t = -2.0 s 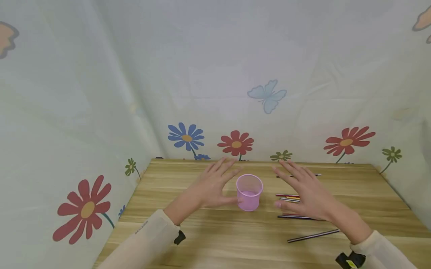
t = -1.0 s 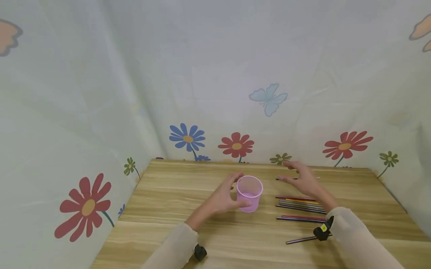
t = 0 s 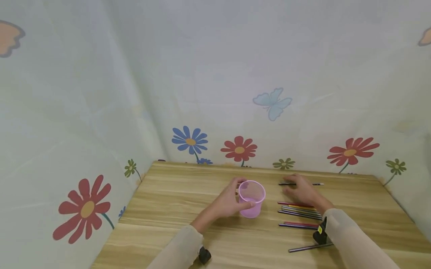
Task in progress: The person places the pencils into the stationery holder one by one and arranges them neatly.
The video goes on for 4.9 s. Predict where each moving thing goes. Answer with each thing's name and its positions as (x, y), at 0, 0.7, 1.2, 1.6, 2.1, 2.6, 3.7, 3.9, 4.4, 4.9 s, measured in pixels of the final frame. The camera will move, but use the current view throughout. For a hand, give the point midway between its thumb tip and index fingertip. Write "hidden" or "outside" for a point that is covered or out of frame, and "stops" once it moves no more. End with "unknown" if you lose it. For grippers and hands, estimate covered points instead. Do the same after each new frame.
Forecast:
dark blue pencil: (300, 185) (297, 193) (295, 193) (292, 181) (284, 174) (269, 173) (253, 185) (253, 188) stops
right hand: (277, 182) (278, 188) (278, 187) (276, 173) (267, 159) (256, 158) (248, 167) (249, 169) stops

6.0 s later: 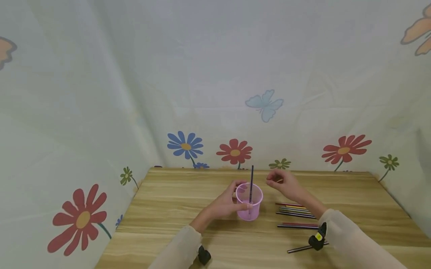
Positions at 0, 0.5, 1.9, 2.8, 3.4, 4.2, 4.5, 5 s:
red pencil: (301, 205) (301, 205) (301, 206) (295, 186) (275, 174) (258, 176) (259, 181) (255, 190)
right hand: (262, 180) (271, 198) (271, 199) (268, 170) (260, 156) (255, 153) (257, 156) (252, 167)

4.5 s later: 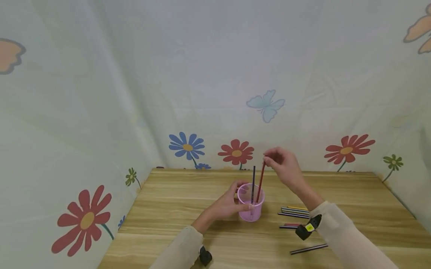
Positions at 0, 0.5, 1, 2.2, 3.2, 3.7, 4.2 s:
red pencil: (261, 182) (257, 191) (255, 191) stops
right hand: (258, 157) (254, 167) (251, 170) (272, 190) (284, 204) stops

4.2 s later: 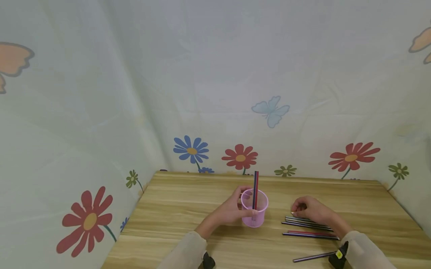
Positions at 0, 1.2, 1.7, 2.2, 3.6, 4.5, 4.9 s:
yellow pencil: (319, 219) (321, 219) (314, 207) (288, 194) (263, 189) (258, 195) (257, 195)
right hand: (286, 211) (288, 209) (286, 193) (276, 170) (260, 165) (255, 173) (255, 176)

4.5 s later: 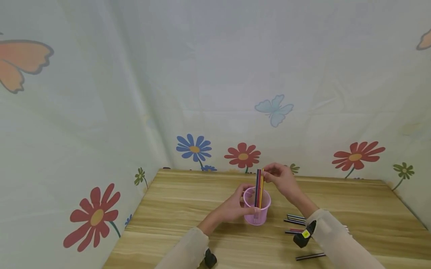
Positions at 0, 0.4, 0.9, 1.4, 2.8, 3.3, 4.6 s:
teal pencil: (314, 221) (314, 221) (314, 221) (314, 221) (314, 223) (314, 223) (290, 192)
right hand: (257, 171) (258, 175) (270, 192) (282, 205) (285, 215) (285, 215) (275, 170)

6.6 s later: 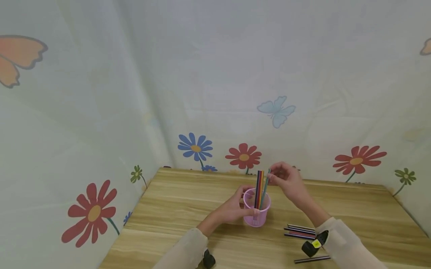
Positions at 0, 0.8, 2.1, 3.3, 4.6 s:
right hand: (263, 172) (258, 173) (271, 192) (283, 219) (283, 220)

